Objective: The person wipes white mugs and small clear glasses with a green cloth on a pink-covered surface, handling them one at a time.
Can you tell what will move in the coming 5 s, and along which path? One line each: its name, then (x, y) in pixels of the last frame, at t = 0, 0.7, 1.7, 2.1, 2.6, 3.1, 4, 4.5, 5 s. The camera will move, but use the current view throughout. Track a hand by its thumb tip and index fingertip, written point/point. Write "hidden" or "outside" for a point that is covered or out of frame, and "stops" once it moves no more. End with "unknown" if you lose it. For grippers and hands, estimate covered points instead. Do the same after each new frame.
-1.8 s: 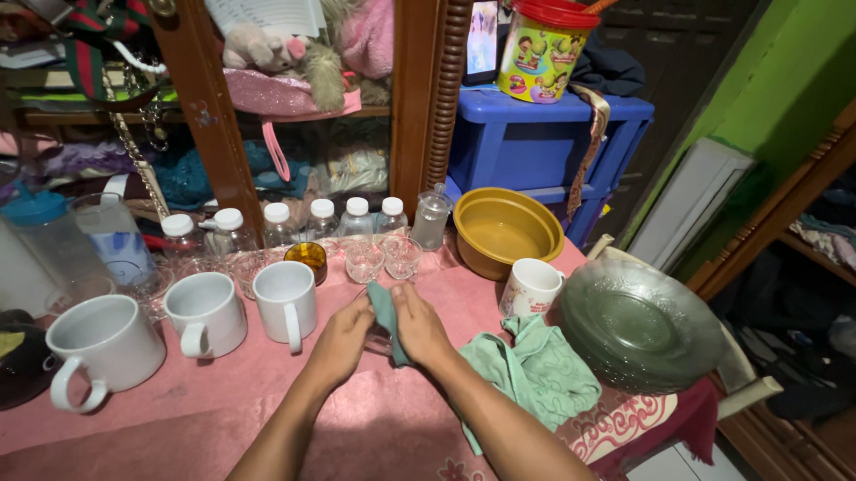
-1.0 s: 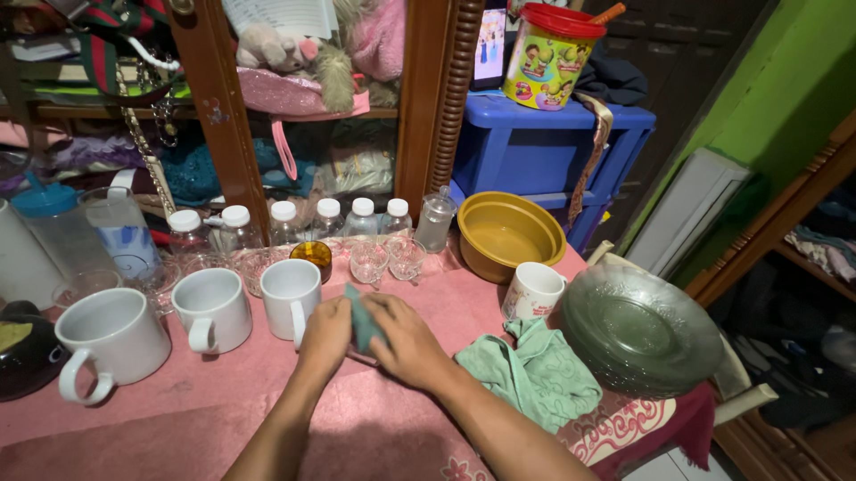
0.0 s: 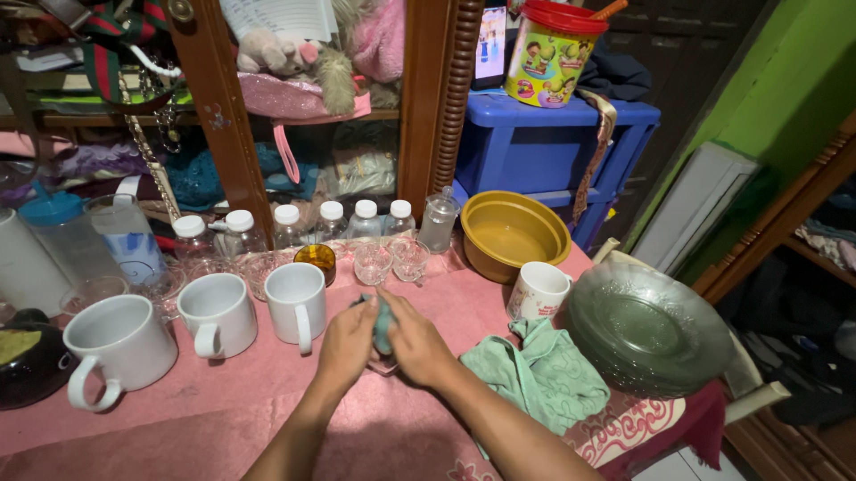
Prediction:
clear glass jar: (381, 345) (373, 323) (391, 313) (370, 311) (397, 322) (391, 315) (405, 330) (392, 328) (389, 318)
small dark teal cloth: (383, 326) (388, 316) (414, 297) (389, 286) (419, 328) (410, 302) (415, 331) (383, 307) (395, 308)
left hand: (368, 302)/(380, 326) (349, 288)/(371, 302) (395, 323)/(381, 284) (385, 313)/(361, 291) (415, 342)/(389, 284) (385, 307)/(377, 276) (414, 337)/(404, 290) (384, 309)/(374, 281) (397, 316)/(382, 284)
right hand: (386, 333)/(382, 294) (376, 332)/(376, 286) (420, 293)/(407, 282) (400, 309)/(397, 284) (418, 292)/(397, 298) (423, 292)/(414, 276) (418, 291)/(397, 311) (398, 318)/(385, 289) (410, 303)/(397, 293)

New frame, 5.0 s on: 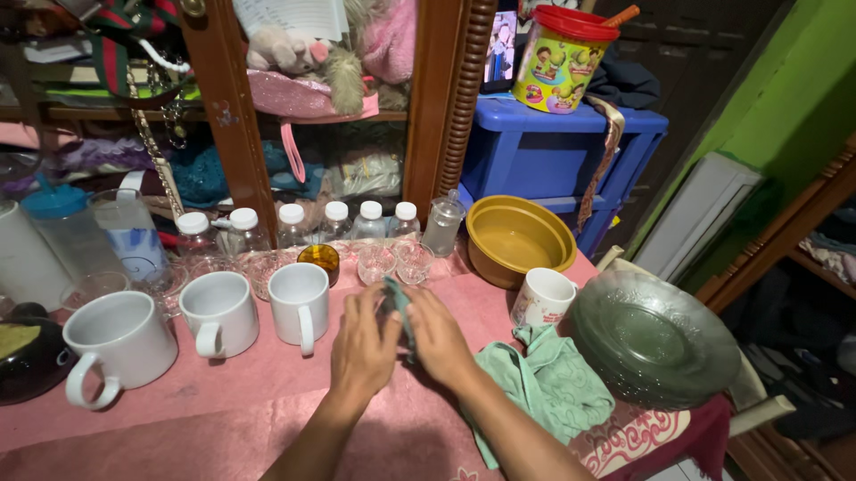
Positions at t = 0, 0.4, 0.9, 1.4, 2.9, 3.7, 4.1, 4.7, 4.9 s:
clear glass jar: (393, 321) (395, 321) (409, 332) (372, 324) (399, 311) (379, 284) (398, 309) (418, 308) (411, 306)
small dark teal cloth: (400, 310) (407, 324) (423, 328) (378, 304) (417, 313) (412, 293) (412, 312) (419, 352) (417, 349)
left hand: (402, 319)/(387, 286) (394, 315)/(385, 284) (419, 350)/(414, 300) (345, 306)/(377, 306) (358, 311)/(390, 304) (392, 297)/(346, 274) (405, 311)/(388, 276) (427, 336)/(378, 278) (418, 331)/(396, 297)
right hand: (416, 306)/(402, 295) (414, 307)/(408, 290) (426, 301)/(407, 312) (397, 318)/(395, 282) (447, 288)/(411, 290) (414, 313)/(421, 283) (419, 298)/(409, 283) (434, 287)/(397, 291) (432, 290)/(407, 289)

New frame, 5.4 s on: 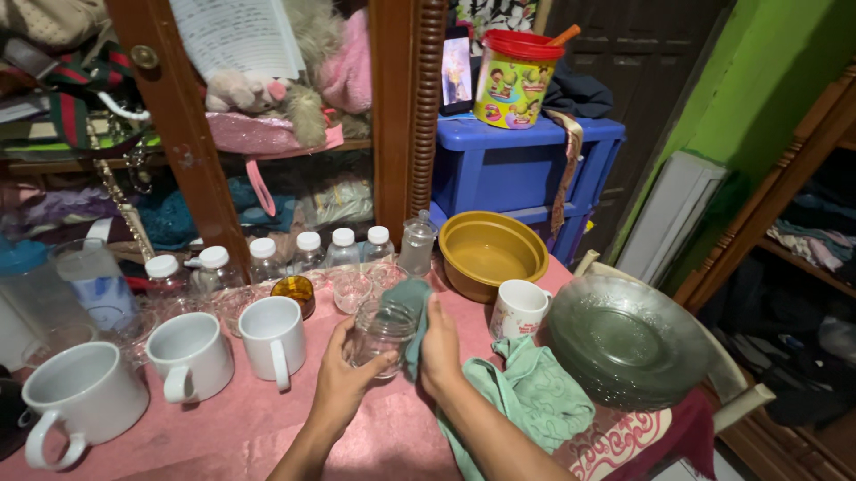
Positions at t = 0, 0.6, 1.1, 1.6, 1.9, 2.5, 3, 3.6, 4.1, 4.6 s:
clear glass jar: (381, 337) (363, 346) (366, 330) (378, 334) (372, 331) (371, 340) (379, 331) (376, 340) (374, 334) (383, 336)
small dark teal cloth: (412, 318) (373, 348) (383, 336) (397, 338) (388, 341) (384, 342) (394, 339) (396, 342) (389, 339) (401, 340)
left hand: (389, 355)/(369, 318) (378, 369)/(360, 311) (341, 326)/(362, 337) (384, 359)/(348, 302) (362, 335)/(366, 327) (343, 330)/(365, 337) (369, 340)/(344, 306) (386, 369)/(369, 312) (359, 329)/(374, 329) (387, 354)/(355, 308)
right hand: (431, 298)/(402, 302) (382, 332)/(369, 347) (400, 319)/(379, 329) (410, 307)/(388, 330) (403, 313)/(382, 333) (399, 317)/(380, 338) (414, 307)/(393, 333) (412, 307)/(392, 330) (406, 312)/(388, 332) (415, 305)/(397, 327)

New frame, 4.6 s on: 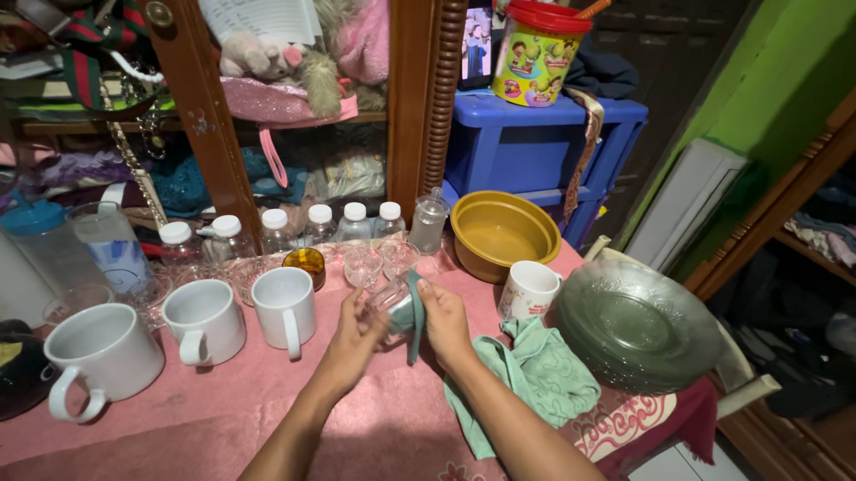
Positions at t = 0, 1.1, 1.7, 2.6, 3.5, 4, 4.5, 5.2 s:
small dark teal cloth: (411, 314) (438, 294) (499, 242) stops
large light green cloth: (532, 378) (532, 378) (532, 378) (476, 351) (464, 370) (445, 369) stops
left hand: (396, 328)/(364, 282) (391, 339)/(370, 291) (376, 322)/(362, 288) (349, 305)/(371, 298) (353, 310)/(391, 315) (368, 314)/(373, 306) (357, 306)/(380, 319) (367, 306)/(377, 308)
right hand: (424, 281)/(406, 302) (445, 257)/(444, 261) (487, 288)/(496, 288) (490, 277)/(477, 283) (410, 320)/(405, 348) (414, 297)/(387, 315) (418, 303)/(395, 321) (422, 302)/(400, 326)

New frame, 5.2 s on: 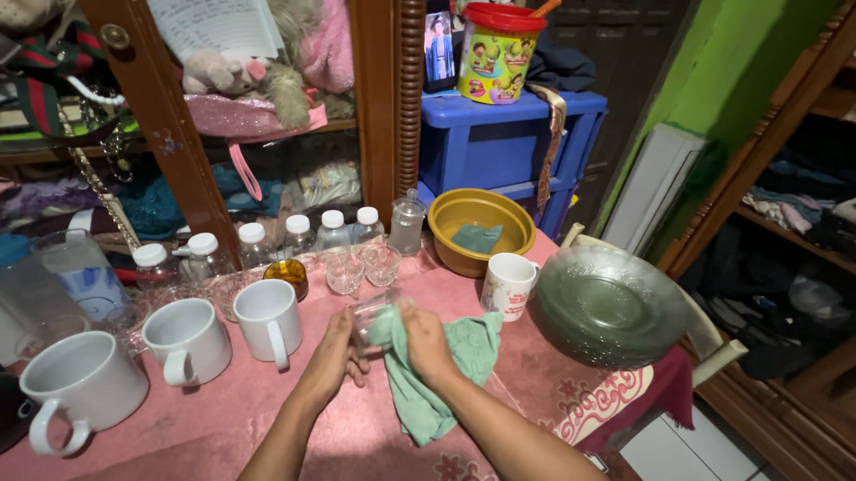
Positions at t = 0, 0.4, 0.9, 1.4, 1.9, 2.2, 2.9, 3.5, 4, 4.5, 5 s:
clear glass jar: (377, 325) (377, 322) (373, 323) (378, 325) (377, 325) (376, 324) (378, 333) (365, 314) (374, 329) (364, 307) (346, 300)
large light green cloth: (436, 369) (431, 368) (432, 369) (430, 367) (429, 367) (429, 365) (430, 366) (430, 369) (431, 367) (416, 369) (418, 370)
left hand: (349, 311)/(361, 313) (385, 337)/(359, 293) (345, 312)/(363, 324) (386, 355)/(364, 297) (372, 330)/(356, 303) (384, 351)/(367, 298) (390, 358)/(365, 304) (360, 321)/(354, 310) (389, 359)/(370, 293) (345, 310)/(350, 317) (368, 319)/(335, 285)
right hand: (403, 303)/(384, 329) (410, 299)/(386, 321) (399, 306)/(377, 330) (412, 295)/(389, 311) (410, 300)/(385, 311) (409, 297)/(388, 313) (410, 298)/(386, 310) (395, 315)/(375, 332) (413, 298)/(383, 305) (406, 299)/(372, 306) (406, 298)/(384, 310)

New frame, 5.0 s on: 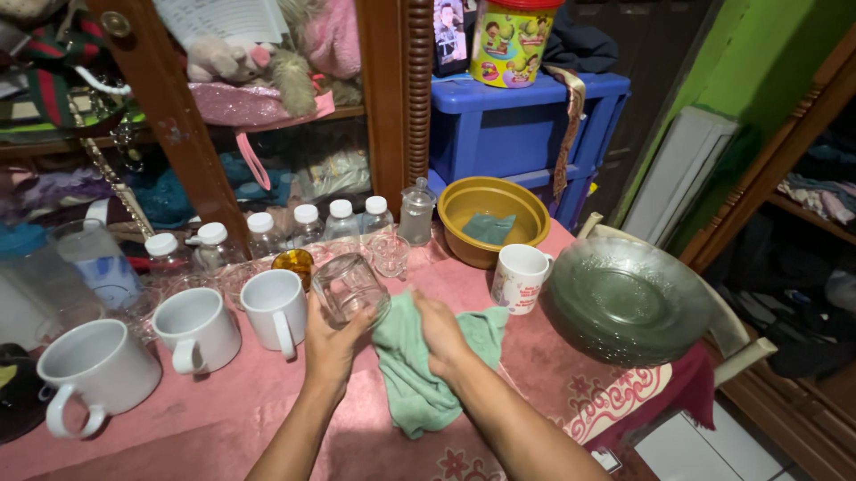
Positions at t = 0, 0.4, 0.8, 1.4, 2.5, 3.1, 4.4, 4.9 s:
clear glass jar: (350, 290) (349, 294) (356, 314) (352, 319) (355, 330) (345, 323) stops
large light green cloth: (424, 361) (426, 347) (429, 345) (440, 349) (482, 393) (431, 361) stops
left hand: (372, 310)/(339, 274) (352, 303)/(335, 285) (371, 318)/(348, 276) (363, 309)/(342, 284) (356, 312)/(330, 288) (352, 310)/(332, 285) (329, 304)/(337, 294) (341, 303)/(341, 290)
right hand: (412, 288)/(390, 300) (398, 299)/(396, 270) (388, 307)/(383, 289) (370, 366)/(383, 306) (449, 274)/(438, 266) (368, 296)/(367, 293) (373, 329)/(353, 299) (366, 325)/(365, 299)

